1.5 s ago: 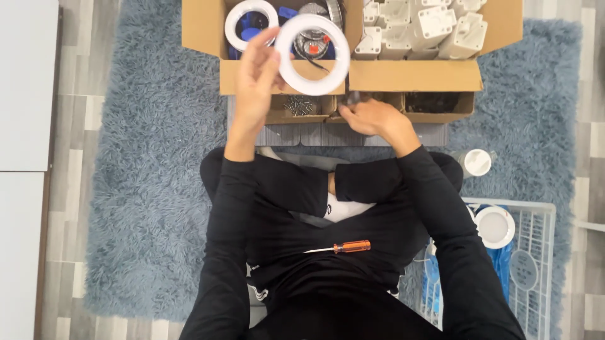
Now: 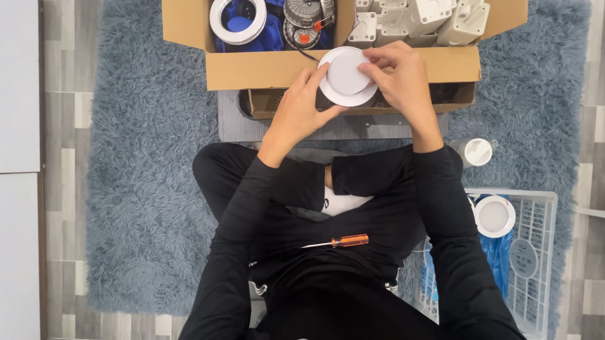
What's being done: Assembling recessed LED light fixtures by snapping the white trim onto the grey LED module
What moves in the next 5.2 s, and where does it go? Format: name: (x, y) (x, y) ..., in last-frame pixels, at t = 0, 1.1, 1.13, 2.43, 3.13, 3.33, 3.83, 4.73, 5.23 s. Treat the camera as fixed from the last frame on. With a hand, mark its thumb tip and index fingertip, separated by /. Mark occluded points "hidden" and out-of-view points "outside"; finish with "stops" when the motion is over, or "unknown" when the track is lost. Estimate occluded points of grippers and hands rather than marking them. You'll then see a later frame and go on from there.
white trim ring: (348, 76) (349, 71) (349, 71) (355, 61) (348, 89) (347, 77) (351, 61) stops
frosted diffuser disc: (349, 73) (349, 72) (349, 72) hidden (351, 92) (348, 79) (352, 62) hidden hidden
grey finned LED module: (306, 9) (318, 9) (319, 9) (352, 87) (392, 71) (407, 67) (393, 64) (349, 60) (350, 61)
right hand: (362, 67)/(367, 55) (356, 77)/(357, 58) (356, 78)/(357, 57) (369, 85)/(367, 61) (410, 68)/(412, 50) (429, 64)/(424, 46) (416, 60)/(412, 46) (361, 60)/(367, 49) (360, 63)/(366, 52)

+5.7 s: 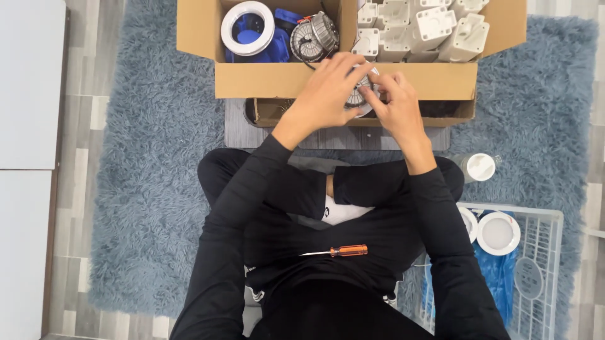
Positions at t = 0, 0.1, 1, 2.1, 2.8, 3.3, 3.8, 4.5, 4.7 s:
white trim ring: (359, 89) (360, 87) (349, 184) (344, 205) (361, 205) (512, 232) (517, 245) (507, 230) (507, 230)
frosted diffuser disc: hidden hidden hidden hidden (363, 206) (517, 234) (517, 245) (507, 230) (507, 230)
grey finned LED module: (357, 90) (359, 88) (337, 178) (334, 198) (346, 194) hidden hidden hidden hidden
left hand: (358, 107)/(369, 67) (355, 108)/(370, 69) (347, 203)/(348, 150) (338, 212)/(342, 176) (348, 209)/(352, 179) (293, 297)/(311, 294) (292, 313)/(299, 305) (296, 203)/(297, 198) (278, 86)/(277, 76)
right hand: (363, 91)/(370, 81) (364, 91)/(372, 79) (334, 218)/(352, 134) (336, 230)/(358, 163) (372, 206)/(367, 175) (500, 234)/(515, 223) (513, 256)/(521, 258) (544, 230)/(560, 230) (518, 169)/(526, 163)

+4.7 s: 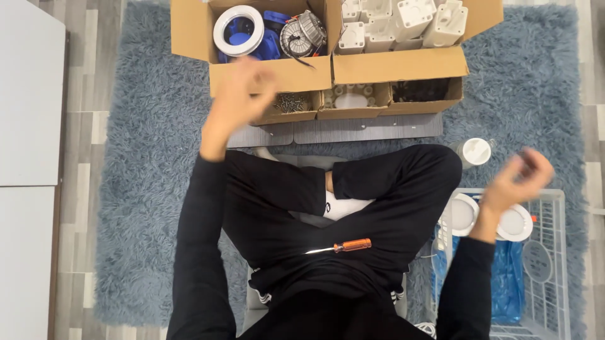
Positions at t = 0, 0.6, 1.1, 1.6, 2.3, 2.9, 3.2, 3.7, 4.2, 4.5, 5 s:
white trim ring: (238, 30) (236, 27) (267, 16) (306, 63) (312, 77) (342, 91) (343, 85) (350, 63) (352, 73) (346, 67) (346, 75)
frosted diffuser disc: (351, 102) (351, 102) (353, 99) (356, 95) (372, 78) (342, 90) (343, 85) (349, 62) (353, 71) (348, 64) (347, 74)
grey finned LED module: (313, 28) (313, 28) (313, 28) (313, 28) (313, 28) (313, 28) (313, 28) (313, 28) (313, 18) (312, 22) outside
left hand: (271, 90)/(269, 80) (252, 46)/(249, 32) (241, 31)/outside (280, 81)/(275, 52) (292, 97)/(287, 68) (320, 108)/(318, 80) (321, 103)/(319, 73) (336, 73)/(323, 46) (312, 30)/outside (310, 47)/(310, 10) (313, 11)/outside
right hand: (515, 157)/(522, 151) (343, 106)/(346, 109) (325, 102)/(346, 110) (372, 90)/(360, 90) (381, 82)/(383, 64) (349, 91)/(354, 74) (348, 84)/(357, 58) (359, 54)/(363, 37) (365, 54)/(369, 46) (371, 62)/(375, 52) (376, 58)/(378, 48)

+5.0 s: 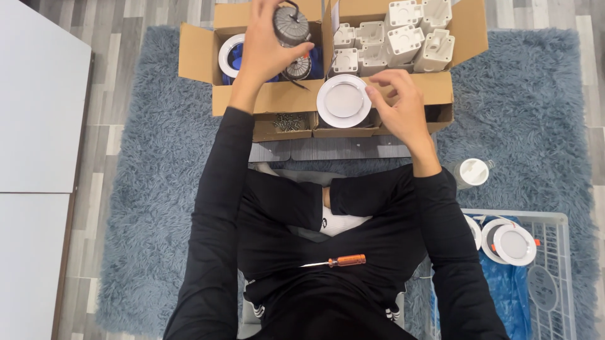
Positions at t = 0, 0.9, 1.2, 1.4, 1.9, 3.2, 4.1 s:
white trim ring: (344, 100) (344, 100) (344, 100) (344, 100) (344, 100) (347, 105) (324, 107)
frosted diffuser disc: (344, 100) (344, 100) (344, 100) (344, 100) (344, 100) (346, 106) (324, 107)
grey finned LED module: (291, 25) (337, 94) (337, 96) (340, 100) (364, 98) (400, 88) (378, 94)
left hand: (311, 47)/(288, 6) (335, 108)/(327, 79) (337, 109)/(332, 87) (339, 111)/(333, 93) (354, 117)/(338, 66) (352, 126)/(348, 95) (326, 126)/(316, 124)
right hand: (369, 91)/(371, 82) (363, 90)/(355, 74) (355, 98)/(354, 81) (357, 102)/(355, 86) (388, 101)/(384, 83) (424, 96)/(408, 89) (404, 96)/(388, 94)

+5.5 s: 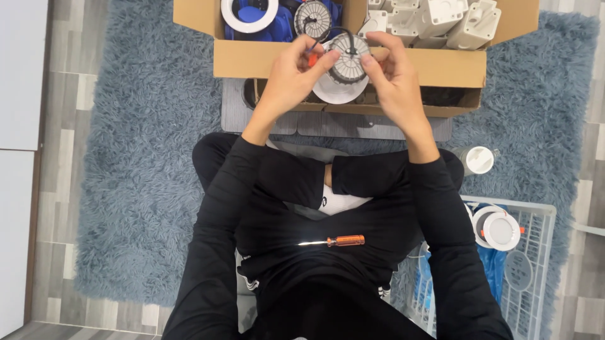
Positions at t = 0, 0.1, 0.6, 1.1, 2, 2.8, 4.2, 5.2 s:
white trim ring: (339, 77) (339, 77) (337, 73) (337, 75) (339, 77) (350, 106) (340, 209) (354, 198)
frosted diffuser disc: (339, 83) (339, 83) hidden hidden hidden hidden hidden (354, 198)
grey finned LED module: (349, 58) (345, 61) (338, 71) (337, 73) (338, 77) (331, 109) (330, 206) hidden
left hand: (336, 59)/(325, 58) (334, 61)/(322, 48) (333, 71)/(323, 57) (332, 75)/(321, 63) (338, 99)/(344, 57) (337, 136)/(337, 80) (331, 217)/(343, 184) (349, 196)/(355, 171)
right hand: (364, 61)/(366, 37) (360, 62)/(361, 43) (352, 73)/(355, 56) (349, 76)/(353, 60) (347, 81)/(350, 65) (354, 125)/(369, 81) (329, 240)/(349, 167) (372, 206)/(372, 175)

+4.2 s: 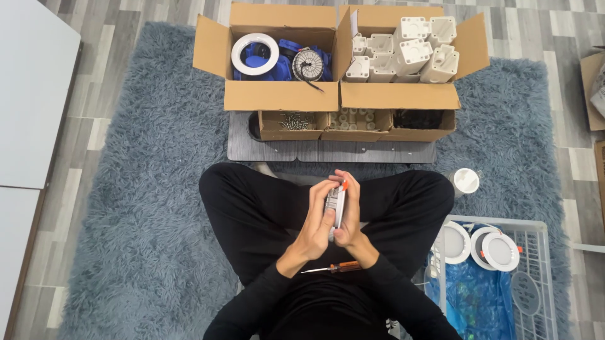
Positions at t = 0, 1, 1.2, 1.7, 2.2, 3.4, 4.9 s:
white trim ring: (340, 207) (366, 198) (386, 213) (525, 261) (464, 246) hidden hidden
frosted diffuser disc: hidden (352, 204) (370, 219) (518, 267) (460, 249) hidden hidden
grey finned LED module: (331, 205) hidden hidden (511, 258) hidden hidden hidden
white trim ring: (254, 54) (254, 54) (254, 54) (254, 54) (254, 54) (287, 82) (315, 122)
left hand: (332, 209)/(341, 183) (347, 199)/(350, 180) (361, 208)/(372, 194) (339, 206)/(346, 191) (295, 142)/(298, 130) (272, 93)/(260, 62) (301, 136)/(295, 113)
right hand: (333, 238)/(345, 173) (368, 210)/(365, 185) (380, 224)/(387, 204) (518, 272)/(534, 265) (473, 262)/(483, 251) (332, 127)/(337, 133) (374, 109)/(374, 96)

